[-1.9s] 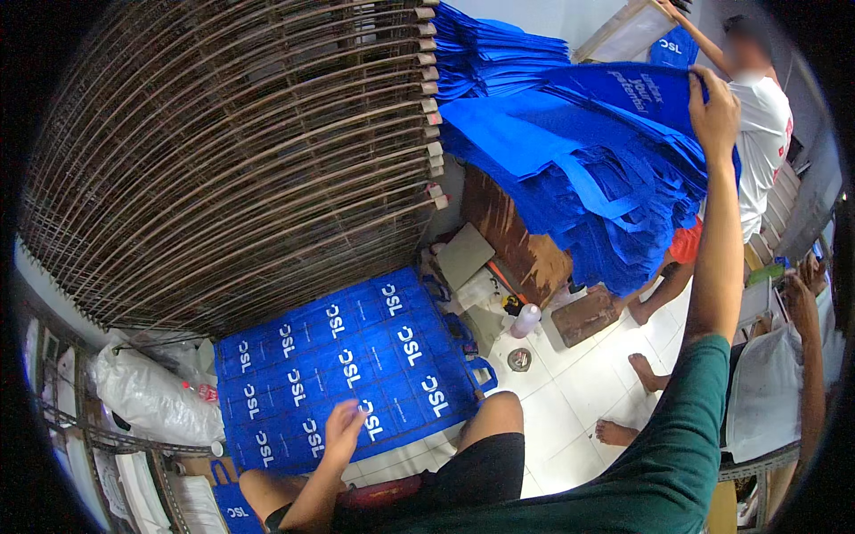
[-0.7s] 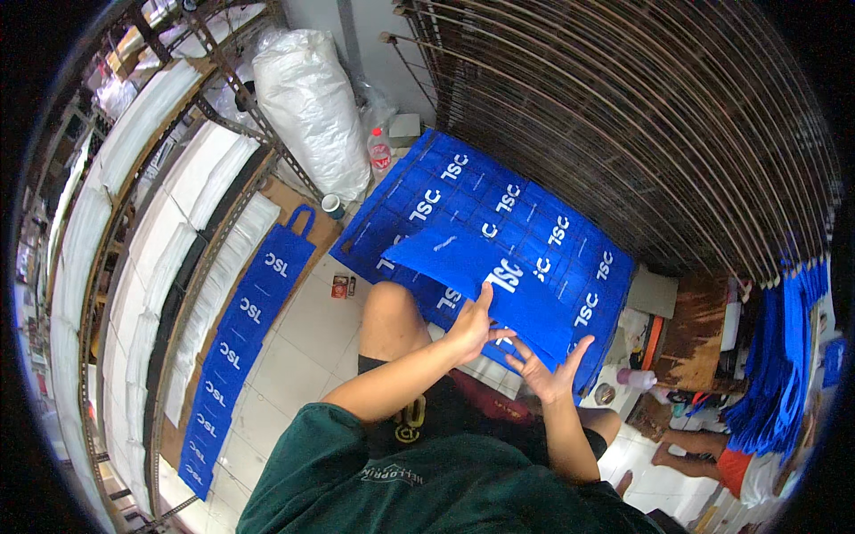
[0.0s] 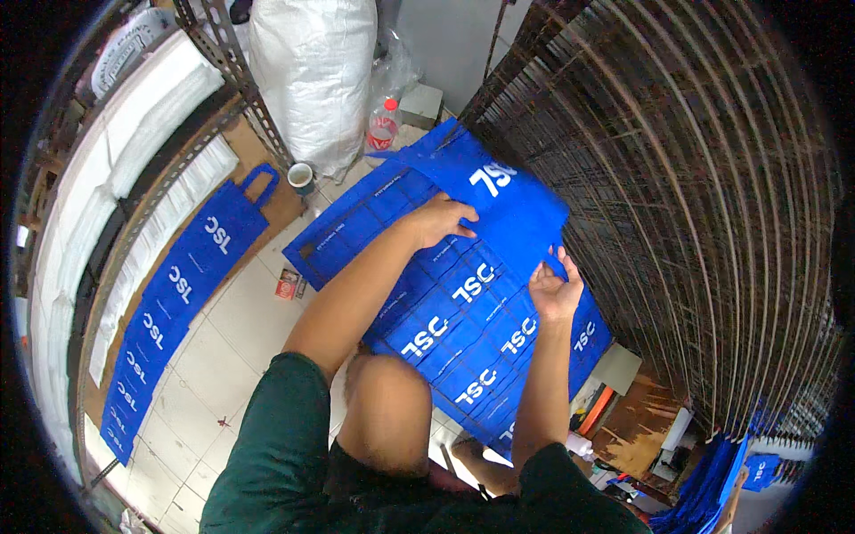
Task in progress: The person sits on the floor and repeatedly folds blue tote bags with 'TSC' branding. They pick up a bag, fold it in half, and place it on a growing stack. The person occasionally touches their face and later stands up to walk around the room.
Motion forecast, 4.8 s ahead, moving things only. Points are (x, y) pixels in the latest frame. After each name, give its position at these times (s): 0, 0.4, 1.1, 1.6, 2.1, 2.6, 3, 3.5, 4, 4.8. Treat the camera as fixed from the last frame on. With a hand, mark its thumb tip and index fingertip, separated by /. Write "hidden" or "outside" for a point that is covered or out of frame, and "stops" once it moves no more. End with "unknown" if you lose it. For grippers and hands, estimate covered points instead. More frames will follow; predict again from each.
blue tote bag with white logo: (486, 184) (450, 176) (465, 176) (466, 173) stops
blue tote bag with white logo: hidden hidden hidden hidden hidden hidden (745, 501) (732, 498) (741, 519) (621, 522)
left hand: (474, 219)/(471, 204) (438, 207)/(427, 196) (447, 206)/(433, 197) (448, 204)/(429, 185) (403, 231)/(379, 203) (345, 299)/(315, 272) (449, 380)/(411, 321) (506, 432)/(483, 423) (598, 486)/(612, 457) (573, 418)/(570, 408)
right hand: (567, 256)/(562, 250) (531, 240)/(529, 242) (539, 245)/(539, 245) (531, 253)/(538, 250) (493, 351)/(515, 341) (614, 453)/(630, 446) outside (700, 517)/(710, 510) unknown

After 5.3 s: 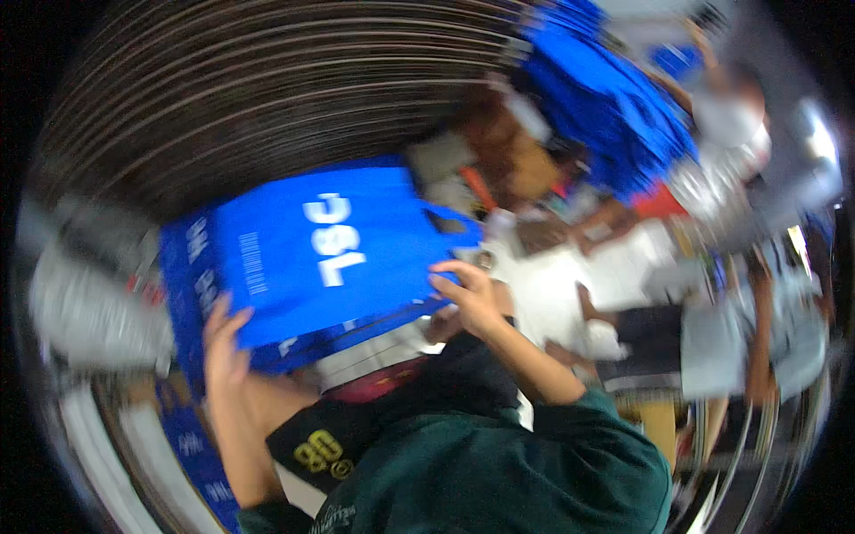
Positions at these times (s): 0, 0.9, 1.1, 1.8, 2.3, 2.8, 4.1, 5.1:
blue tote bag with white logo: (327, 247) (245, 232) (252, 222) stops
left hand: (245, 314)/(235, 290) (207, 272)/(192, 270) (231, 330)/(218, 320) (245, 346)/(230, 338) (241, 345)/(230, 341) (241, 346)/(230, 341) (284, 333)/(273, 324) (666, 445)/(636, 461)
right hand: (441, 287)/(433, 258) (320, 234)/(315, 212) (315, 228)/(316, 208) (313, 226)/(311, 206) (312, 229)/(314, 209) (312, 228)/(320, 209) (447, 282)/(448, 270) (442, 302)/(441, 290)

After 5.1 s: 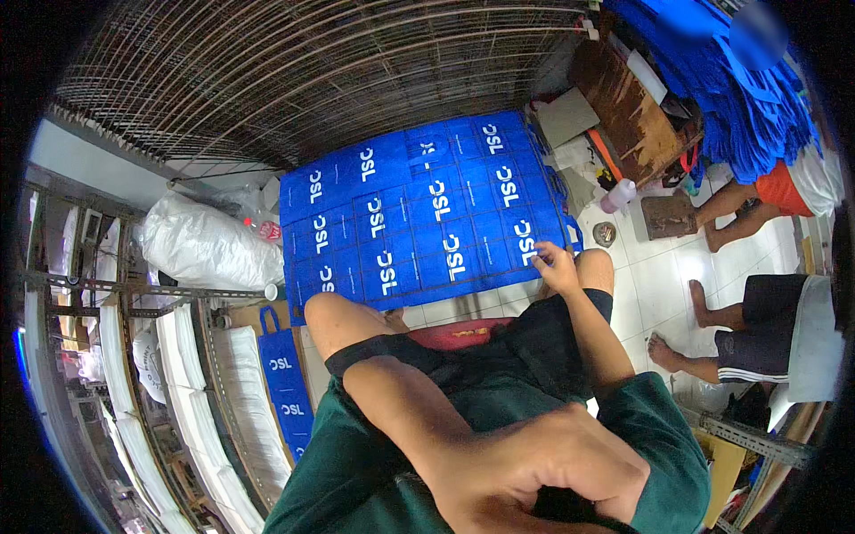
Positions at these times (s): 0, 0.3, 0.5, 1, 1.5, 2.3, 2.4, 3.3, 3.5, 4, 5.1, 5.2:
blue tote bag with white logo: hidden hidden hidden (755, 31) (747, 29) hidden hidden (466, 252) (449, 213) (423, 156) stops
left hand: outside outside/(571, 522) (517, 319)/(528, 305) (419, 302)/(414, 302) (400, 304)/(402, 301) (465, 259)/(461, 253) (524, 223)/(528, 218) (415, 256)/(399, 247) (407, 224)/(399, 206) (395, 226)/(390, 203) (409, 228)/(402, 209) (409, 229)/(402, 211)
right hand: (535, 258)/(537, 245) (565, 238)/(565, 223) (737, 141)/(739, 135) unknown

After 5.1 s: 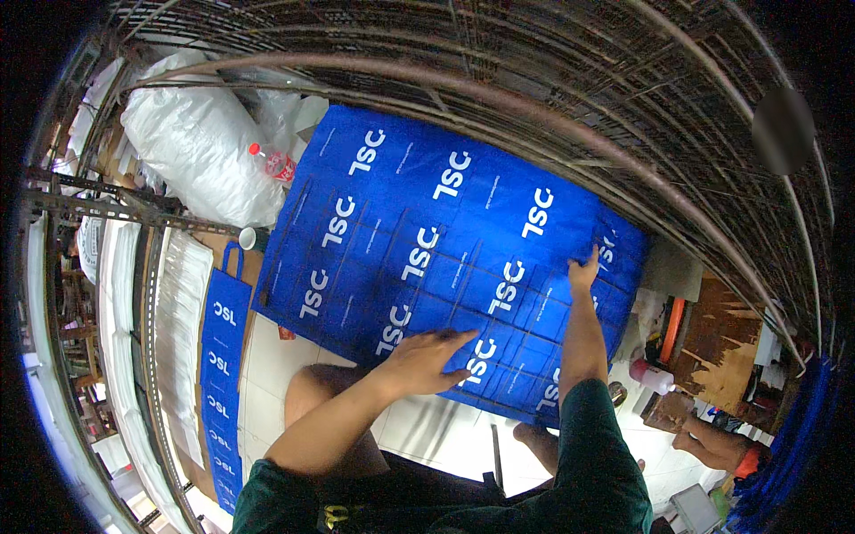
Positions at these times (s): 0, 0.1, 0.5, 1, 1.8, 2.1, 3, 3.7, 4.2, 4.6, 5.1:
left hand: (466, 374)/(472, 332) (464, 374)/(468, 331) (455, 374)/(459, 332) (430, 361)/(440, 320) (450, 458)/(464, 432) (452, 448)/(459, 420) (446, 459)/(462, 447) (446, 460)/(465, 443) (445, 454)/(464, 433) (442, 452)/(463, 431) (440, 447)/(462, 428)
right hand: (572, 260)/(596, 245) (574, 262)/(605, 256) (531, 346)/(563, 329) (592, 481)/(621, 470) (581, 472)/(606, 462) stops

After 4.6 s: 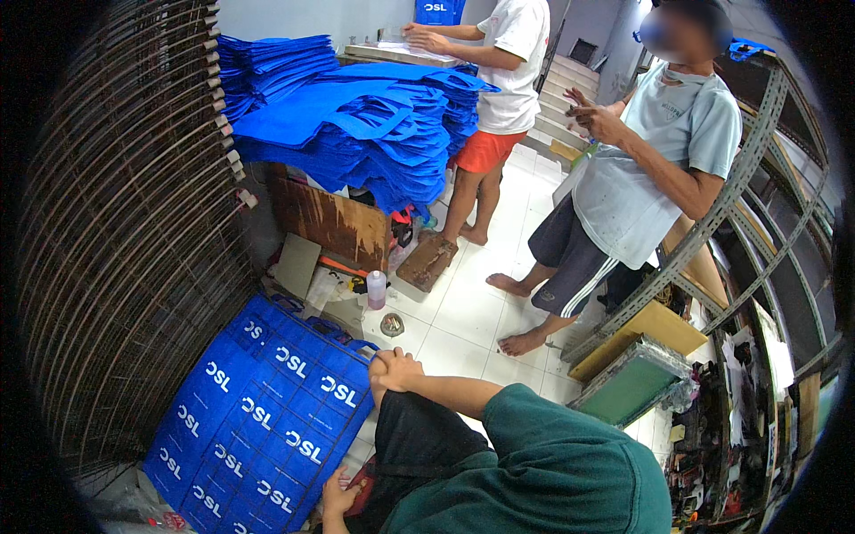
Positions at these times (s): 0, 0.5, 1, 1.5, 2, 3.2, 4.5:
left hand: (362, 489)/(345, 470) (360, 489)/(345, 469) (361, 489)/(344, 469) (362, 489)/(345, 468) (364, 486)/(348, 468) (342, 498)/(326, 496) (232, 446)/(290, 388)
right hand: (376, 380)/(380, 353) (376, 380)/(380, 353) (376, 381)/(380, 353) (375, 380)/(380, 353) (382, 379)/(386, 350) (445, 75)/(455, 67) unknown

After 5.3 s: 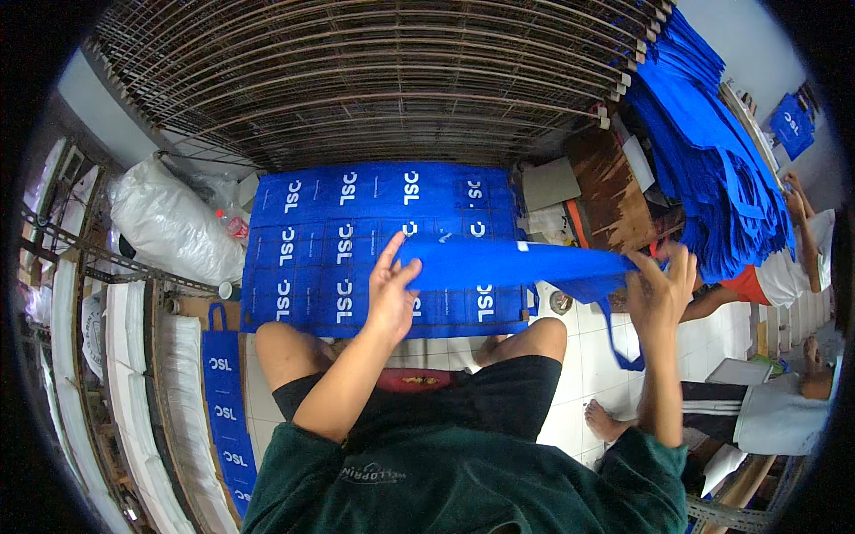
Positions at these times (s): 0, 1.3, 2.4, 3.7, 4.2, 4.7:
blue tote bag with white logo: (521, 264) (479, 189) (471, 192) (483, 185) stops
blue tote bag with white logo: hidden hidden hidden (764, 145) (761, 165) (774, 174)
left hand: (420, 268)/(408, 239) (406, 258)/(393, 226) (331, 355)/(313, 341) (340, 343)/(333, 326) (328, 355)/(315, 339) (343, 352)/(328, 337)
right hand: (634, 278)/(633, 259) (526, 222)/(528, 203) (512, 223)/(517, 211) (634, 218)/(642, 200) (763, 217)/(772, 210) (804, 213)/(808, 203)

